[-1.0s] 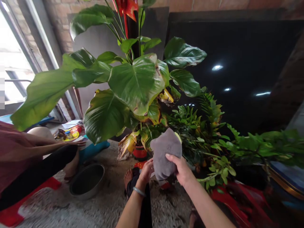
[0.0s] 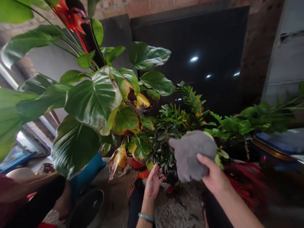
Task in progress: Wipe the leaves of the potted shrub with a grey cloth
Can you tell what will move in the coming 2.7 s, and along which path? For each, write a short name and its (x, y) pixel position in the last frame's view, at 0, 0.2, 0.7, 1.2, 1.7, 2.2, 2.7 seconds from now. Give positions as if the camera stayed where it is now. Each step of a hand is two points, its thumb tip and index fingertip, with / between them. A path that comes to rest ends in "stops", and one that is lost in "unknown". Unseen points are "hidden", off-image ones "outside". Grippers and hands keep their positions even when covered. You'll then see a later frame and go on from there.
grey cloth with yellow patch: (193, 155) (194, 149) (193, 139) (195, 146) (196, 159) (196, 179) (193, 165)
left hand: (154, 167)/(156, 164) (164, 167)/(165, 162) (172, 170)/(170, 167) (173, 171)/(172, 167) (173, 172)/(173, 166) (173, 172)/(174, 169) (172, 175)/(171, 167)
right hand: (195, 156)/(194, 151) (193, 153)/(195, 153) (197, 142)/(197, 141) (201, 143)/(201, 142) (201, 155)/(199, 153) (203, 174)/(199, 173) (199, 160)/(198, 157)

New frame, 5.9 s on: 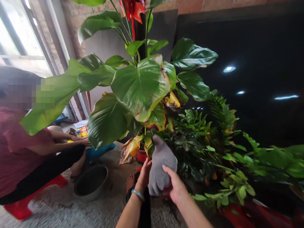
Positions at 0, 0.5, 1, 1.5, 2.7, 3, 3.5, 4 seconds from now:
grey cloth with yellow patch: (162, 167) (171, 160) (179, 155) (201, 165) (228, 158) (203, 210) (210, 203) (213, 169)
right hand: (160, 167)/(161, 169) (169, 165)/(170, 163) (177, 166)/(177, 161) (203, 168)/(200, 163) (234, 161)/(231, 160) (210, 196)/(207, 198) (213, 192)/(212, 195) (216, 171)/(215, 172)

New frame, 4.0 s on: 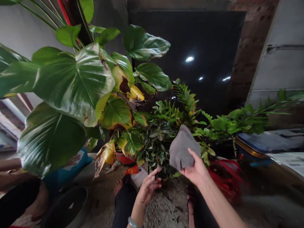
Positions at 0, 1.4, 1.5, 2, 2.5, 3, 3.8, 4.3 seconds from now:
grey cloth with yellow patch: (183, 149) (162, 186) (165, 187) (164, 193) (173, 197) (168, 190) (154, 180) (153, 184)
right hand: (186, 150)/(185, 151) (166, 182)/(164, 182) (169, 183)/(166, 180) (166, 202)/(165, 191) (175, 184)/(175, 187) (174, 170)/(172, 168) (172, 177)/(177, 178) (182, 169)/(182, 167)

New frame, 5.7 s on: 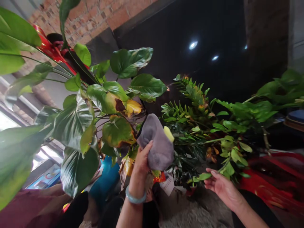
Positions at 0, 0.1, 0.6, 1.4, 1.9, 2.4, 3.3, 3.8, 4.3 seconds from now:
grey cloth with yellow patch: (157, 142) (175, 154) (180, 131) (200, 186) (202, 187) (201, 188) (177, 140) (169, 147) (173, 169)
left hand: (155, 144)/(154, 142) (171, 153)/(169, 151) (179, 133)/(176, 132) (197, 167)/(196, 165) (198, 170)/(198, 168) (194, 172)/(194, 169) (174, 145)/(173, 143) (165, 149)/(164, 146) (167, 161)/(166, 158)
right hand: (211, 172)/(208, 170) (212, 171)/(208, 171) (211, 167)/(209, 171) (215, 169)/(215, 173) (216, 170)/(216, 173) (216, 170)/(212, 170) (217, 171)/(211, 169) (215, 172)/(210, 170) (217, 171)/(210, 168)

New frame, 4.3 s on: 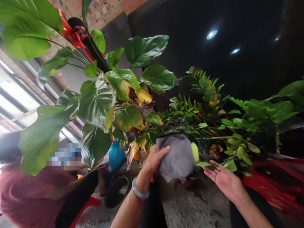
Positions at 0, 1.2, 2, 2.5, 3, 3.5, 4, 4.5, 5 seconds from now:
grey cloth with yellow patch: (176, 156) (153, 139) (174, 179) (174, 170) (175, 144) (188, 124) (185, 124) (188, 146) (189, 150)
left hand: (172, 149)/(171, 146) (150, 139)/(147, 139) (172, 169)/(169, 167) (174, 165)/(170, 162) (175, 145)/(170, 142) (186, 124)/(180, 122) (182, 121)/(179, 120) (184, 137)/(183, 134) (186, 140)/(183, 138)

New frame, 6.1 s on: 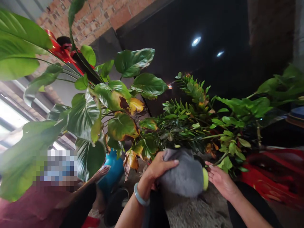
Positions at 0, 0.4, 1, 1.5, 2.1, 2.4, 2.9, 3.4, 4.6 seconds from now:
grey cloth with yellow patch: (182, 173) (182, 188) (173, 192) (160, 182) (160, 184) (130, 157) (144, 175) (161, 184) (176, 165)
left hand: (179, 164)/(178, 159) (180, 174)/(178, 169) (172, 180)/(170, 174) (158, 172)/(157, 169) (155, 175)/(153, 174) (126, 153)/(126, 154) (136, 167)/(134, 166) (153, 175)/(154, 172) (170, 156)/(169, 152)

